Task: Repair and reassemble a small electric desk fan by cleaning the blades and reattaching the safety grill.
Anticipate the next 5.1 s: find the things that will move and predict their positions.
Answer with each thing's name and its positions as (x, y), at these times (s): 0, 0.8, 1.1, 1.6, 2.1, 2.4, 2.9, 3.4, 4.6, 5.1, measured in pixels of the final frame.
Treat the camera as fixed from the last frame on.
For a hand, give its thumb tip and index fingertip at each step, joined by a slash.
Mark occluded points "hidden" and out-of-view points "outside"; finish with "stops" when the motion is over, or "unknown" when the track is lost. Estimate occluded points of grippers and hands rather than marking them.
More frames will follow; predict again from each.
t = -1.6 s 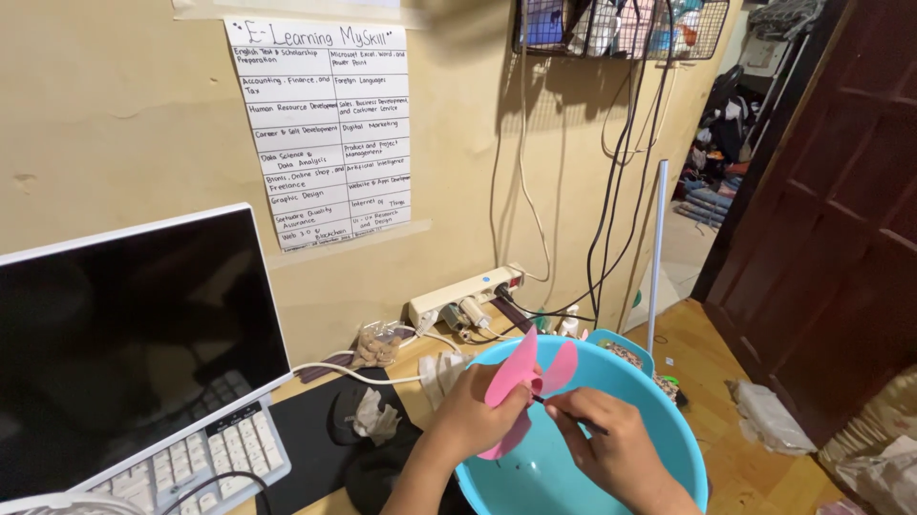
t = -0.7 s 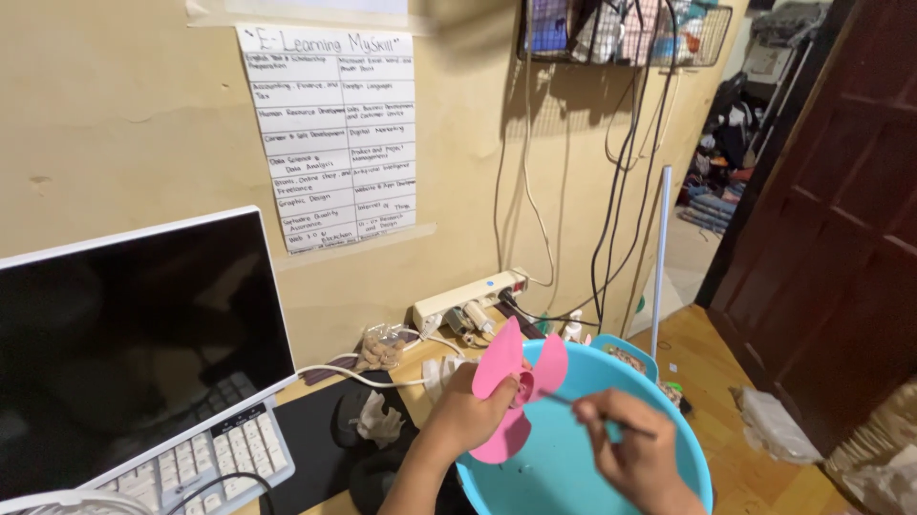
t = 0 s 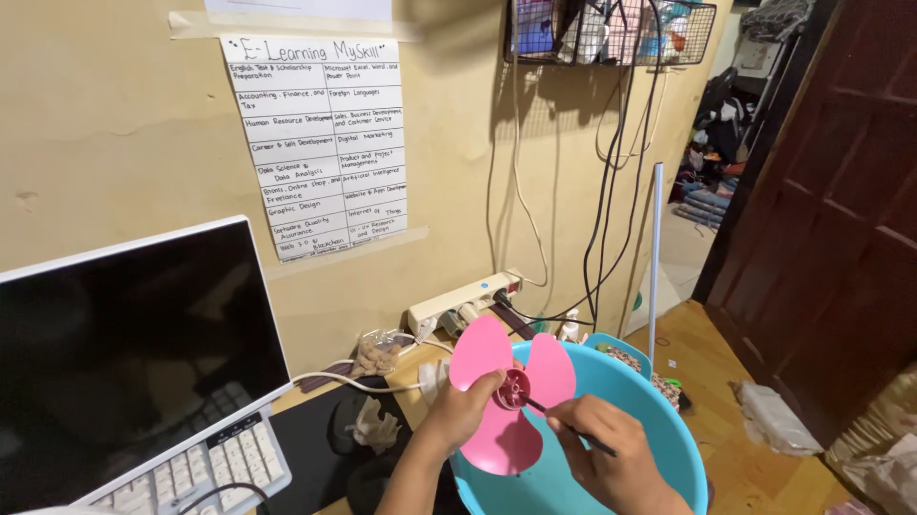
pink three-blade fan propeller: (510, 388) (515, 393) (516, 396) (521, 400) (512, 393) (518, 385) (517, 382) (517, 384) (521, 399) (522, 402)
thin black brush: (570, 428) (567, 428) (584, 413) (580, 418) (583, 419) (556, 411) (580, 413) (581, 417) (576, 414) (579, 425)
left hand: (500, 369)/(517, 368) (502, 374)/(512, 383) (504, 375)/(519, 381) (509, 382)/(515, 380) (509, 383)/(514, 382) (517, 376)/(522, 374) (512, 377)/(519, 373) (513, 376)/(520, 371) (506, 379)/(523, 379) (516, 384)/(528, 386)
right hand: (552, 420)/(557, 419) (548, 423)/(554, 420) (572, 408)/(574, 408) (567, 410)/(567, 412) (568, 412)/(575, 418) (553, 415)/(557, 415) (563, 402)/(565, 405) (564, 406)/(566, 411) (558, 407)/(557, 405) (565, 415)/(561, 409)

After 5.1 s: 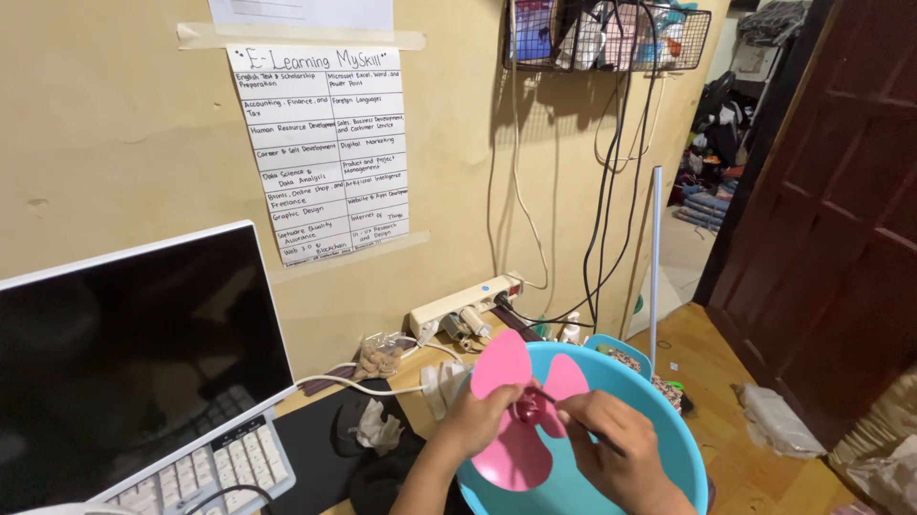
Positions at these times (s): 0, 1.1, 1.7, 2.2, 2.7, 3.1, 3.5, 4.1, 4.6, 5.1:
pink three-blade fan propeller: (526, 403) (529, 401) (515, 387) (522, 398) (525, 404) (516, 407) (517, 416) stops
thin black brush: (582, 423) (594, 360) (651, 388) (595, 409) (560, 423) (576, 417) (565, 415) (570, 409) (564, 416) (558, 415)
left hand: (519, 385)/(531, 387) (450, 395)/(508, 371) (515, 393)/(524, 367) (517, 385)/(527, 368) (519, 391)/(530, 380) (512, 394)/(522, 381) (517, 404)/(526, 387) stops
right hand: (568, 414)/(564, 409) (591, 385)/(578, 375) (628, 375)/(628, 342) (582, 399)/(570, 401) (546, 423)/(545, 408) (560, 413)/(554, 412) (547, 415)/(547, 415) (554, 406)/(551, 407) (542, 417)/(544, 413) (539, 417)/(546, 419)

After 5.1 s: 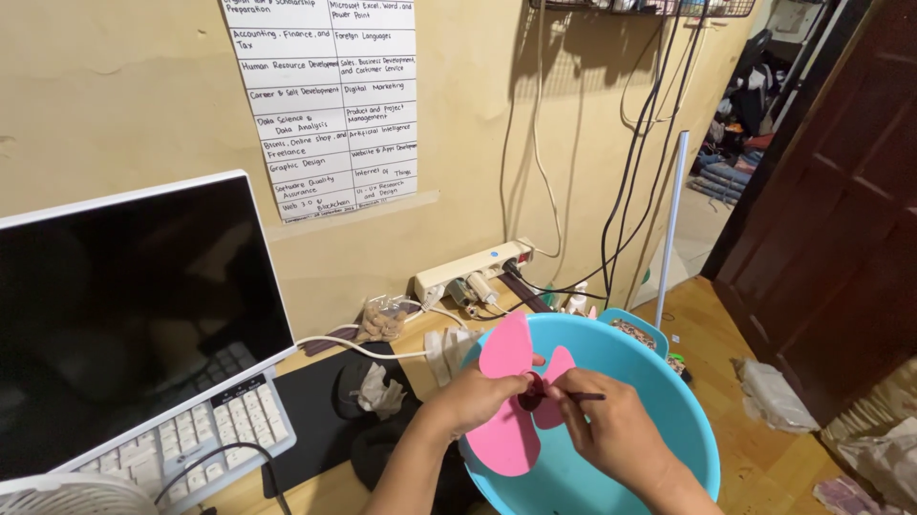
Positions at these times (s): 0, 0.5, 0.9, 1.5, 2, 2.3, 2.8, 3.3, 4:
pink three-blade fan propeller: (524, 391) (523, 393) (522, 394) (520, 380) (515, 377) (508, 371) (518, 376) (555, 380) (548, 365)
thin black brush: (572, 395) (567, 395) (569, 405) (593, 389) (586, 395) (600, 403) (587, 397) (641, 399) (671, 390)
left hand: (526, 381)/(540, 366) (527, 385)/(538, 371) (525, 381)/(539, 364) (527, 375)/(534, 356) (521, 370)/(533, 347) (509, 361)/(519, 336) (529, 370)/(539, 341) (542, 374)/(560, 328) (542, 347)/(557, 326)
right hand: (551, 395)/(558, 398) (557, 397)/(556, 396) (549, 409)/(552, 401) (581, 383)/(573, 389) (570, 389)/(566, 394) (581, 393)/(576, 398) (568, 386)/(571, 391) (615, 387)/(609, 379) (638, 385)/(626, 380)

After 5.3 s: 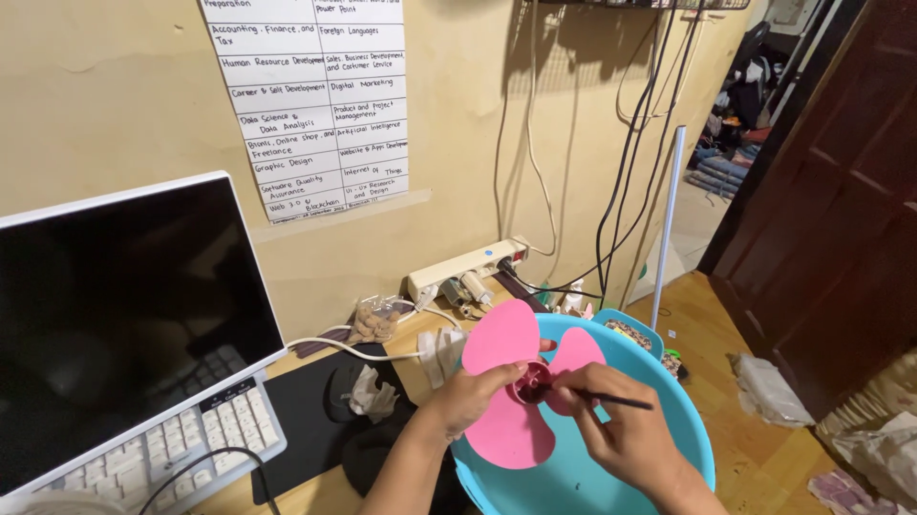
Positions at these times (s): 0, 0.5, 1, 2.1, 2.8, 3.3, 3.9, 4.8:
thin black brush: (596, 396) (596, 392) (594, 399) (573, 394) (576, 393) (583, 376) (577, 387) (582, 394)
left hand: (521, 365)/(543, 346) (527, 363)/(547, 344) (521, 361)/(538, 337) (523, 364)/(537, 340) (525, 360)/(532, 329) (529, 358)/(537, 332) (529, 356)/(534, 327) (522, 353)/(536, 336)
right hand: (567, 393)/(563, 385) (565, 389)/(560, 385) (564, 396)/(565, 388) (550, 396)/(546, 384) (549, 389)/(553, 383) (553, 374)/(555, 368) (552, 391)/(553, 386) (561, 386)/(556, 376)

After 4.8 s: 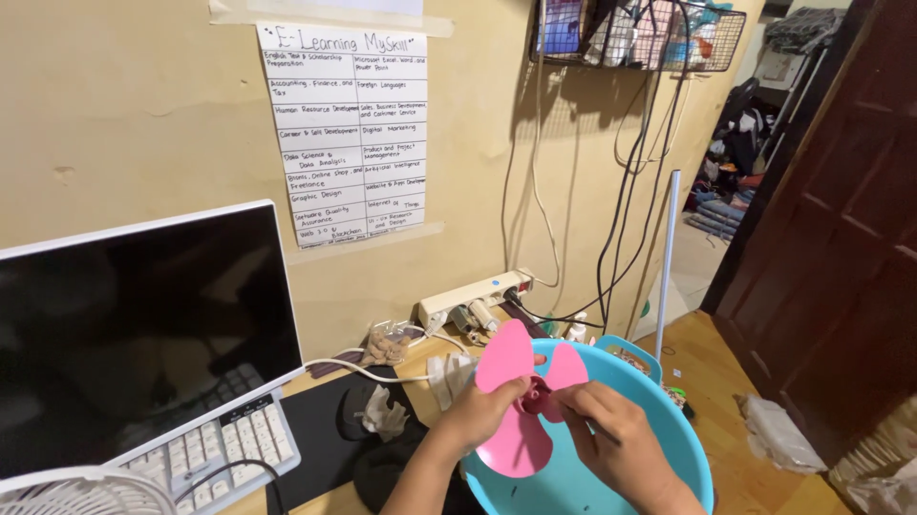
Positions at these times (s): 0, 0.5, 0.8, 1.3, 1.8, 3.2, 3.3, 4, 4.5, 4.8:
pink three-blade fan propeller: (532, 393) (526, 391) (531, 393) (528, 397) (524, 393) (537, 383) (535, 382) (504, 354) (538, 377) (535, 381)
thin black brush: (585, 418) (588, 404) (571, 416) (566, 415) (574, 422) (590, 419) (595, 414) (618, 400) (589, 425) (596, 412)
left hand: (527, 380)/(541, 363) (518, 374)/(537, 364) (524, 375)/(539, 364) (528, 380)/(538, 369) (526, 377)/(533, 363) (536, 387)/(547, 351) (533, 386)/(544, 349) (484, 354)/(494, 320) (525, 375)/(533, 335) (523, 379)/(537, 345)
right hand: (565, 411)/(559, 400) (582, 398)/(577, 387) (564, 417)/(556, 407) (562, 420)/(551, 406) (556, 421)/(555, 415) (566, 417)/(566, 416) (572, 410)/(572, 409) (592, 395)/(580, 383) (566, 417)/(562, 400) (571, 408)/(566, 396)

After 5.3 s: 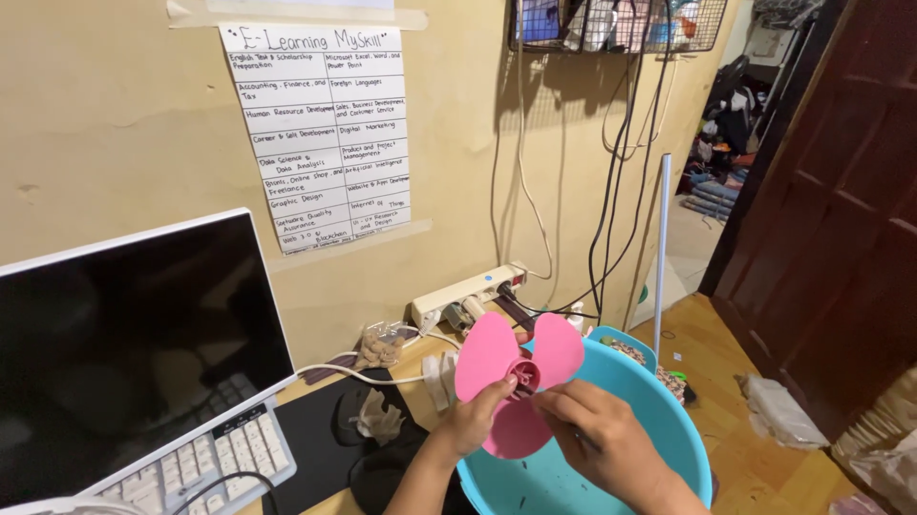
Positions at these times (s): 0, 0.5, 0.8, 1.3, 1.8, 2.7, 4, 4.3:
thin black brush: (562, 422) (557, 410) (561, 409) (569, 410) (555, 411) (589, 393) (565, 406) (589, 383)
left hand: (512, 376)/(523, 340) (520, 381)/(529, 347) (521, 384)/(533, 348) (523, 387)/(534, 349) (526, 388)/(535, 353) (504, 374)/(510, 334) (512, 388)/(516, 347) (511, 390)/(517, 348)
right hand: (547, 417)/(538, 400) (548, 416)/(545, 403) (542, 412)/(541, 401) (543, 411)/(544, 400) (540, 415)/(538, 403) (566, 391)/(572, 387) (539, 404)/(540, 397) (562, 386)/(558, 393)

